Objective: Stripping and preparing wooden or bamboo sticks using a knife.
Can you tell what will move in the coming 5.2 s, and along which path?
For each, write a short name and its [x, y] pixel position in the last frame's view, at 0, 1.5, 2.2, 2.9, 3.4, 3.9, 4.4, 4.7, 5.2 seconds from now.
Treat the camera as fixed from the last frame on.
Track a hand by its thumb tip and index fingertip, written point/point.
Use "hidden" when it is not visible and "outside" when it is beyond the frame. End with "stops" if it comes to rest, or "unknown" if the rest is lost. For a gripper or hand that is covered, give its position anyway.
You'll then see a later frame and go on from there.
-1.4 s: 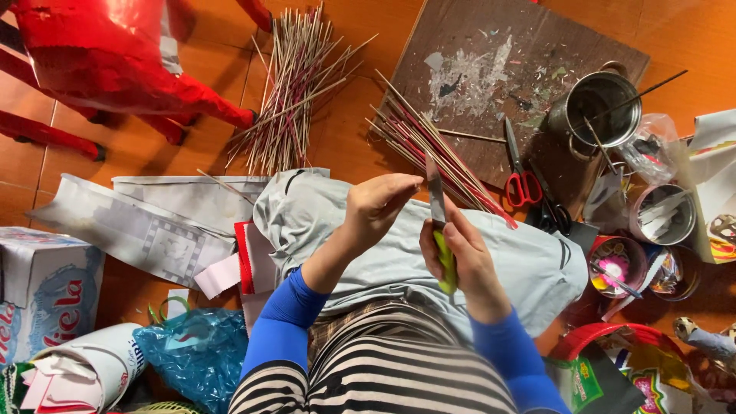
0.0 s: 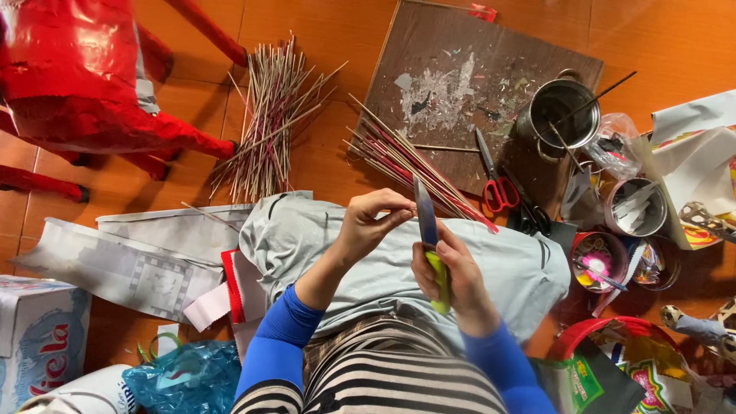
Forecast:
knife with green handle: [430, 241] [428, 253] [444, 250] [434, 245] [451, 248] [446, 251] [432, 252] [446, 251] [412, 237]
thin bamboo stick: hidden [344, 187] [412, 239] [443, 238] [460, 240] [470, 242] [481, 250] [500, 240] [493, 216]
left hand: [410, 216]/[413, 207] [411, 235]/[407, 230] [412, 244]/[423, 236] [426, 243]/[433, 244] [421, 247]/[430, 249] [423, 250]/[433, 252] [415, 253]/[425, 249] [411, 251]/[421, 249] [396, 238]/[400, 234]
right hand: [443, 242]/[415, 214] [442, 259]/[429, 241] [455, 256]/[433, 229] [446, 254]/[423, 227] [460, 248]/[437, 234] [454, 258]/[428, 229] [447, 255]/[421, 224] [460, 252]/[434, 227] [427, 238]/[396, 213]

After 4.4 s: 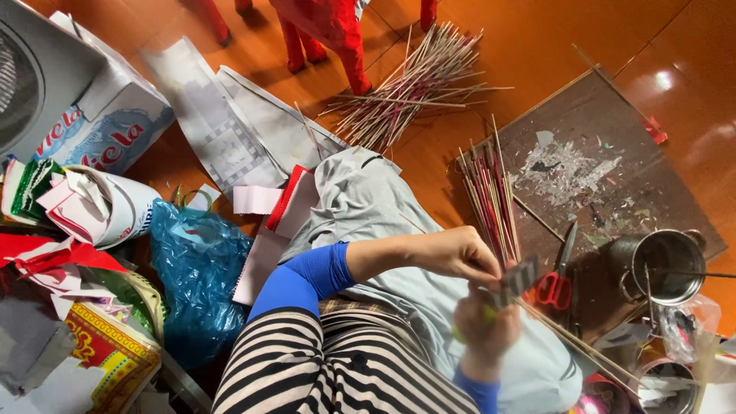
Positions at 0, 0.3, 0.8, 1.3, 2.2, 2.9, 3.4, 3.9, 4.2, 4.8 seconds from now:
knife with green handle: [500, 297] [513, 305] [490, 271] [486, 264] [481, 263] [460, 263] [457, 259] [496, 256] [531, 254] [613, 302]
thin bamboo stick: [558, 329] [581, 334] [582, 309] [596, 308] [613, 306] [541, 233] [407, 139] hidden hidden hidden
left hand: [493, 287]/[501, 290] [489, 283]/[493, 287] [478, 262]/[481, 261] [480, 259]/[479, 260] [475, 254]/[475, 256] [485, 242]/[498, 222] [422, 149]/[434, 155] [395, 97]/[397, 80] [406, 169]/[400, 165] [409, 163]/[406, 161]
right hand: [514, 309]/[507, 267] [526, 315]/[517, 278] [506, 282]/[489, 242] [502, 273]/[481, 240] [500, 271]/[476, 242] [478, 237]/[462, 242] [468, 241]/[470, 231] [493, 257]/[493, 248] [522, 271]/[529, 270] [591, 314]/[601, 310]

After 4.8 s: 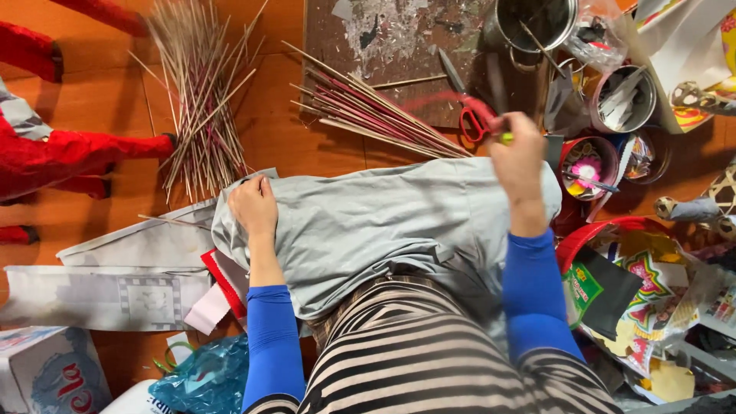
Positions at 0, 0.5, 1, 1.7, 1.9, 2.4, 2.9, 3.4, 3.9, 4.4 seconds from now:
knife with green handle: [500, 103] [674, 166] [578, 149] [462, 130] [433, 125] [395, 180] [366, 226] [370, 226] [373, 228] [377, 227]
thin bamboo stick: hidden hidden hidden hidden [373, 93] [339, 211] hidden hidden hidden hidden
thin bamboo stick: hidden hidden [334, 67] [348, 53] [317, 88] stops
thin red strip: [443, 101] [539, 164] [634, 226] stops
left hand: [265, 178]/[263, 178] [373, 205]/[373, 203] [319, 211]/[317, 215] [304, 194]/[302, 203] [298, 177]/[299, 175] [296, 174]/[290, 149] [341, 203]/[341, 182] [344, 201]/[346, 187] [346, 206]/[349, 194] [347, 211]/[354, 200]
right hand: [497, 130]/[499, 120] [655, 192]/[663, 180] [416, 82]/[412, 77] [421, 87]/[423, 84] [421, 128]/[423, 125] [386, 193]/[377, 173] [376, 225]/[348, 194] [380, 220]/[347, 205] [380, 227]/[354, 201] [386, 225]/[364, 211]

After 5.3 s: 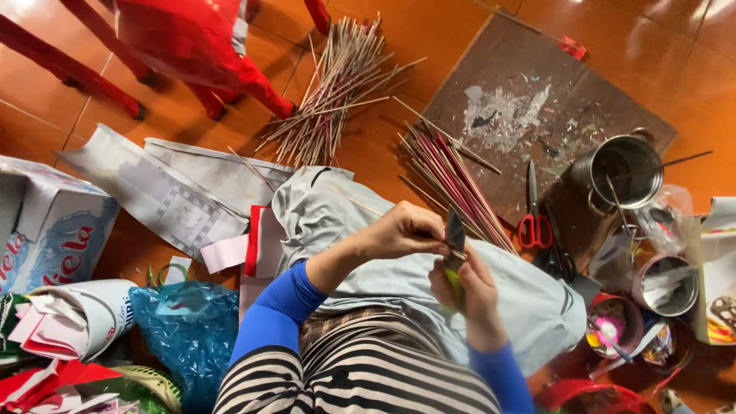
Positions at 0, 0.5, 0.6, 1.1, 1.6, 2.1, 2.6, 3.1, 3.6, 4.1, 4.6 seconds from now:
knife with green handle: [454, 255] [452, 255] [461, 258] [466, 249] [458, 238] [468, 243] [473, 243] [478, 248] [465, 234] [425, 225] [421, 225]
thin bamboo stick: [443, 244] [458, 260] [461, 256] [449, 243] [447, 240] [484, 248] [534, 245] [561, 238] [562, 237] [506, 200] [355, 91]
left hand: [445, 253]/[443, 246] [440, 256]/[445, 253] [440, 254]/[450, 248] [434, 247]/[440, 247] [445, 246]/[451, 240] [451, 253]/[458, 250] [458, 252]/[461, 258] [452, 247]/[455, 250] [457, 246]/[459, 245] [429, 225]/[436, 214] [353, 119]/[350, 116]
right hand: [469, 266]/[443, 240] [469, 268]/[444, 253] [478, 266]/[454, 239] [483, 250]/[466, 233] [475, 244]/[448, 228] [476, 242]/[456, 228] [468, 248]/[450, 241] [493, 249]/[469, 224] [477, 245]/[452, 220] [432, 224]/[420, 237] [423, 215]/[414, 210]

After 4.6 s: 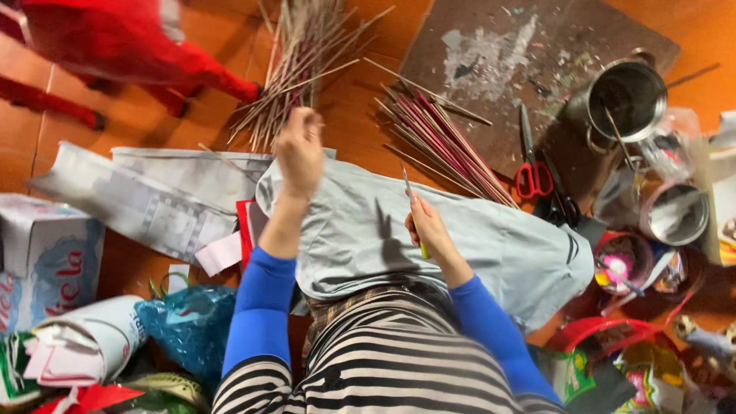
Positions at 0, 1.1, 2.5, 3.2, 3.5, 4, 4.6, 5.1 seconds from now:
knife with green handle: [413, 209] [498, 159] [427, 229] [426, 225] [427, 221] [459, 265] [433, 256] [424, 247]
thick bamboo stick: [461, 110] [473, 116] hidden hidden hidden [425, 266] [363, 264] [393, 257]
left hand: [317, 118]/[314, 115] [334, 160]/[329, 163] [410, 200]/[419, 186] [406, 204]/[422, 194] [408, 206]/[427, 199] [426, 245]/[428, 239] [420, 261]/[427, 255] [414, 244]/[419, 243]
right hand: [413, 199]/[403, 195] [487, 128]/[487, 123] [439, 229]/[414, 201] [432, 231]/[418, 201] [433, 224]/[424, 209] [473, 279]/[442, 229] [450, 270]/[416, 253] [441, 249]/[412, 221]

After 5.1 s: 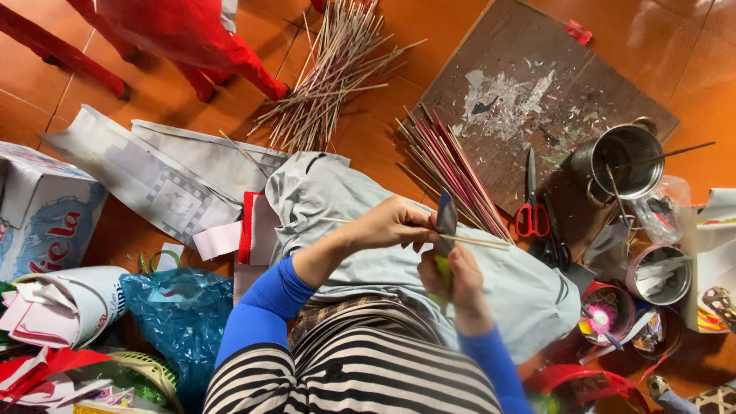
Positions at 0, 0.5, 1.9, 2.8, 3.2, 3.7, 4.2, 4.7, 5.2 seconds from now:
knife with green handle: [444, 244] [444, 233] [437, 229] [430, 228] [414, 231] [416, 225] [449, 204] [445, 201] [451, 212]
thick bamboo stick: [431, 235] [446, 228] [556, 231] [548, 217] [477, 172] [339, 120] hidden hidden hidden
left hand: [437, 238]/[441, 238] [428, 225]/[430, 227] [427, 228]/[423, 228] [422, 223]/[421, 226] [426, 204]/[429, 185] [392, 178]/[395, 178] [327, 91]/[302, 60] [395, 157]/[392, 145] [423, 175]/[430, 163]
right hand: [462, 247]/[435, 218] [465, 244]/[434, 208] [454, 239]/[422, 210] [453, 234]/[421, 205] [419, 215]/[408, 214] [411, 207]/[411, 194] [446, 207]/[447, 207] [437, 200]/[441, 198] [464, 208]/[445, 192]

